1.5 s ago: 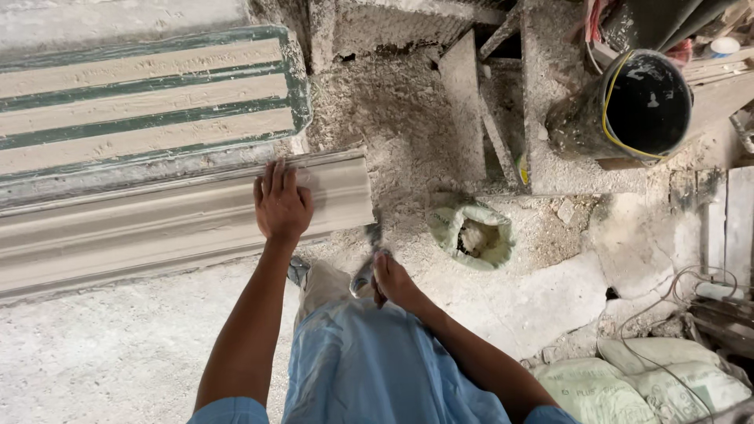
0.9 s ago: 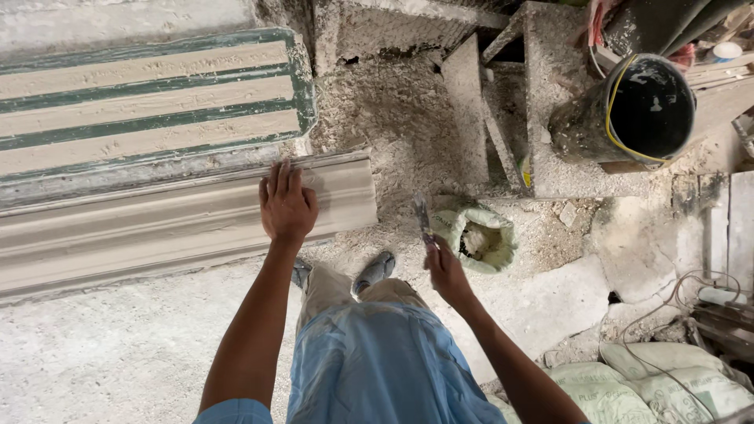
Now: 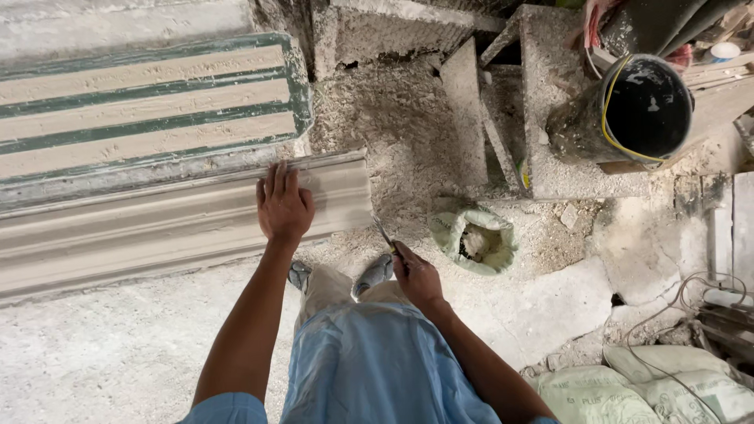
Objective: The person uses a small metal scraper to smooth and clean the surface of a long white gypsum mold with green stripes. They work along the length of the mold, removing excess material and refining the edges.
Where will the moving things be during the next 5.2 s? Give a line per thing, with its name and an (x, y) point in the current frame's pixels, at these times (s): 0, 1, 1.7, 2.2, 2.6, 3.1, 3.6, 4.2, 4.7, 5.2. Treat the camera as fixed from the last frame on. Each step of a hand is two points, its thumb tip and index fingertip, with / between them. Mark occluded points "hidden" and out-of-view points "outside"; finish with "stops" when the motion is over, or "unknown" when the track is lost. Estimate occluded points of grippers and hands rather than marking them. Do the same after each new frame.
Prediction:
small metal scraper: (388, 239) (384, 244) (385, 225) (401, 206) (189, 344) outside outside outside outside outside
left hand: (301, 187)/(295, 169) (301, 189)/(293, 170) (295, 190)/(285, 173) (286, 229)/(278, 212) (184, 370)/(203, 353) outside (1, 352)/(14, 353) outside outside outside
right hand: (403, 260)/(404, 242) (396, 261)/(399, 243) (394, 244)/(390, 239) (391, 244)/(400, 230) (224, 370)/(221, 349) outside/(139, 411) outside outside outside outside

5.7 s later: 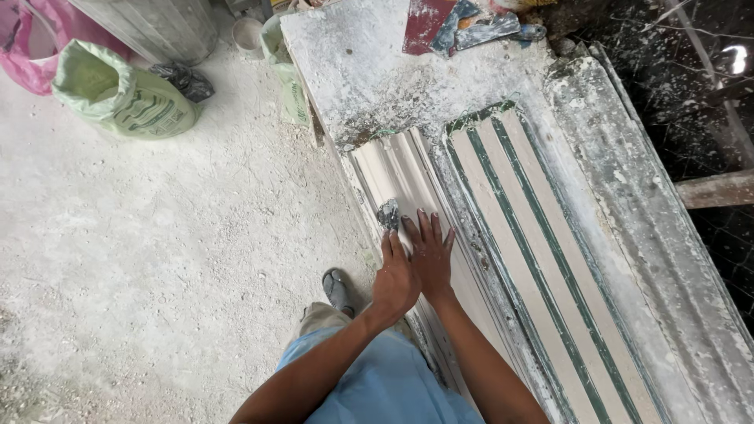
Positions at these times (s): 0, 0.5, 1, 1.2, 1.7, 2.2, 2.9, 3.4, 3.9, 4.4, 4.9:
small metal scraper: (390, 226) (378, 201) (381, 214) (370, 183) (371, 186) (364, 166) (342, 219) (305, 206) (328, 164) (337, 147) (346, 160)
left hand: (410, 258)/(386, 227) (404, 243)/(382, 215) (392, 232)/(375, 210) (385, 227)/(370, 199) (376, 221)/(367, 192) (374, 201)/(368, 167) (345, 233)/(338, 227) (298, 217)/(298, 227) (307, 162)/(317, 154) (311, 138)/(326, 145) (316, 145)/(331, 152)
right hand: (408, 245)/(408, 217) (400, 249)/(407, 216) (396, 241)/(402, 213) (396, 242)/(401, 214) (394, 239)/(402, 212) (395, 236)/(403, 208) (393, 238)/(402, 212) (388, 237)/(397, 211) (378, 223)/(401, 199) (386, 300)/(415, 321) (388, 300)/(416, 324)

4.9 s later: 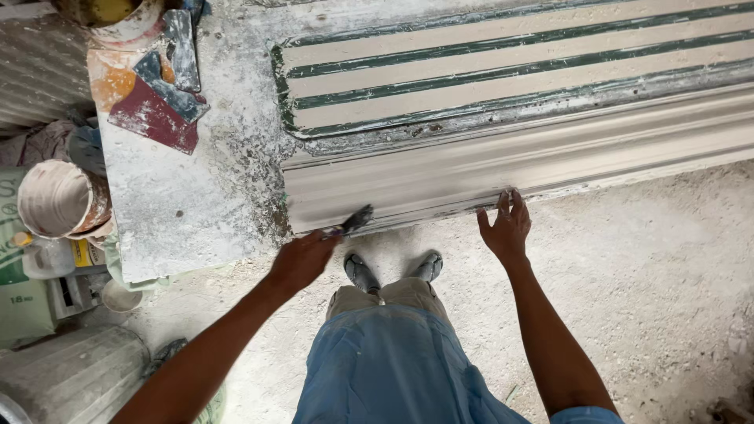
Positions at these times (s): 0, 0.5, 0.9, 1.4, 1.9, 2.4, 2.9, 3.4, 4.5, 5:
small metal scraper: (350, 224) (368, 216) (425, 206) (441, 200) (441, 209) (453, 210) (508, 205) (568, 195) (657, 177) (620, 191)
left hand: (329, 250)/(338, 237) (347, 240)/(359, 229) (400, 229)/(410, 220) (422, 222)/(434, 214) (422, 229)/(428, 219) (439, 231)/(445, 221) (495, 225)/(500, 215) (553, 214)/(555, 209) (639, 192)/(641, 189) (613, 205)/(608, 197)
right hand: (480, 212)/(507, 192) (482, 218)/(501, 193) (487, 219)/(500, 193) (491, 218)/(500, 193) (565, 221)/(580, 196) (595, 205)/(621, 180) (603, 210)/(619, 185) (605, 205)/(620, 190) (685, 196)/(708, 176) (722, 182)/(734, 169)

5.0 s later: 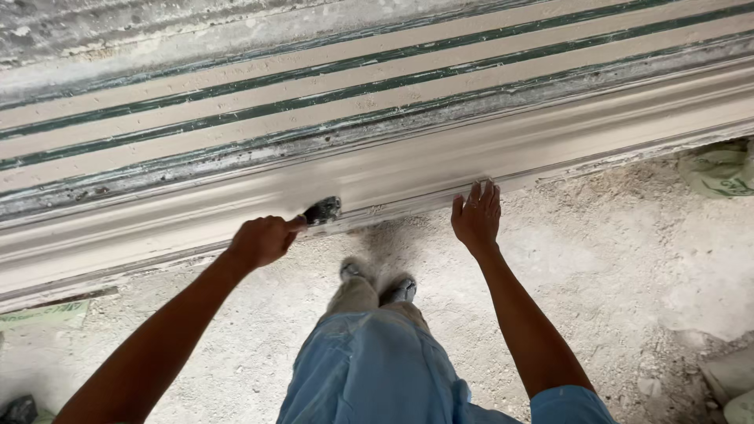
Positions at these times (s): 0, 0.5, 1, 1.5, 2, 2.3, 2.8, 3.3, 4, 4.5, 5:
small metal scraper: (313, 216) (345, 208) (363, 210) (407, 197) (427, 191) (406, 200) (432, 187) (488, 179) (505, 183) (581, 168) (588, 166)
left hand: (295, 232)/(305, 222) (326, 230)/(336, 219) (341, 230)/(356, 221) (387, 219)/(398, 212) (405, 209)/(414, 203) (391, 217)/(401, 204) (419, 207)/(425, 201) (467, 202)/(477, 192) (486, 202)/(495, 196) (565, 187)/(563, 187) (572, 183)/(581, 176)
right hand: (458, 195)/(478, 180) (455, 203)/(474, 188) (441, 213)/(461, 192) (444, 215)/(461, 189) (447, 212)/(472, 186) (507, 210)/(524, 180) (544, 178)/(585, 154) (556, 182)/(582, 157) (569, 193)/(582, 167) (588, 190)/(612, 162) (672, 164)/(696, 140)

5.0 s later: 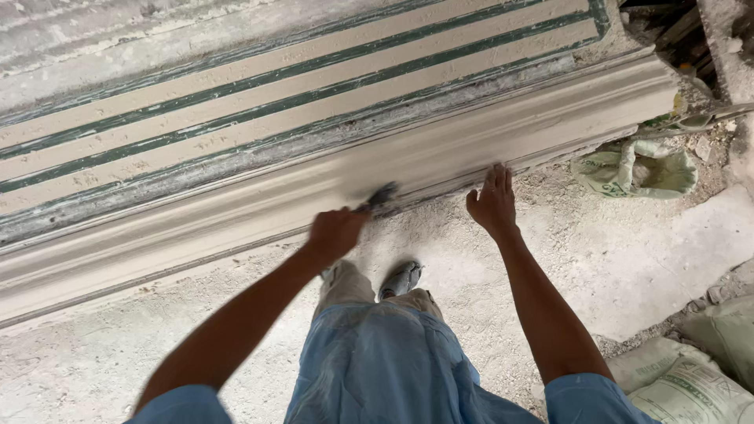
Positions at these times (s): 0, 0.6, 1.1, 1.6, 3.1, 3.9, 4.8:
small metal scraper: (373, 201) (462, 180) (489, 182) (463, 196) (586, 156) (589, 155) (613, 151)
left hand: (355, 220)/(369, 211) (449, 203)/(448, 202) (476, 206)/(477, 202) (451, 220)/(457, 211) (571, 178)/(575, 172) (582, 175)/(584, 171) (617, 170)/(616, 167)
right hand: (474, 188)/(494, 162) (487, 197)/(510, 162) (547, 184)/(575, 156) (577, 177)/(598, 149) (612, 161)/(624, 137) (621, 157)/(618, 139) (629, 163)/(619, 146)

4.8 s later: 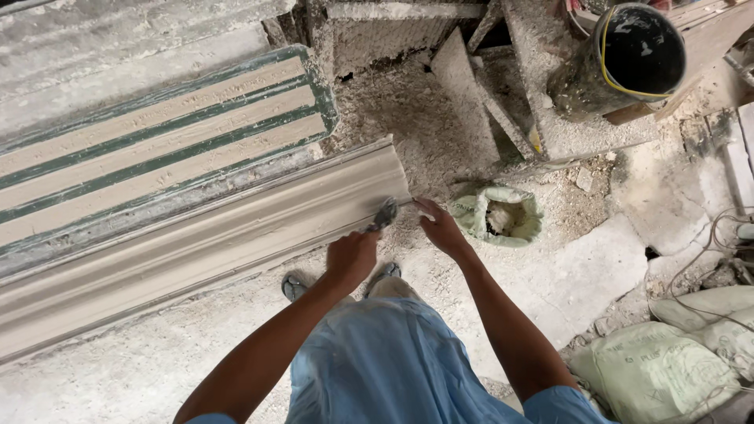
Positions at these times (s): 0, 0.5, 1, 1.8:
small metal scraper: (381, 219) (342, 280) (251, 360) outside
left hand: (380, 240)/(386, 234) (330, 306)/(341, 281) (255, 379)/(250, 370) outside
right hand: (425, 220)/(423, 200) (431, 228)/(436, 235) (330, 288)/(346, 296) outside

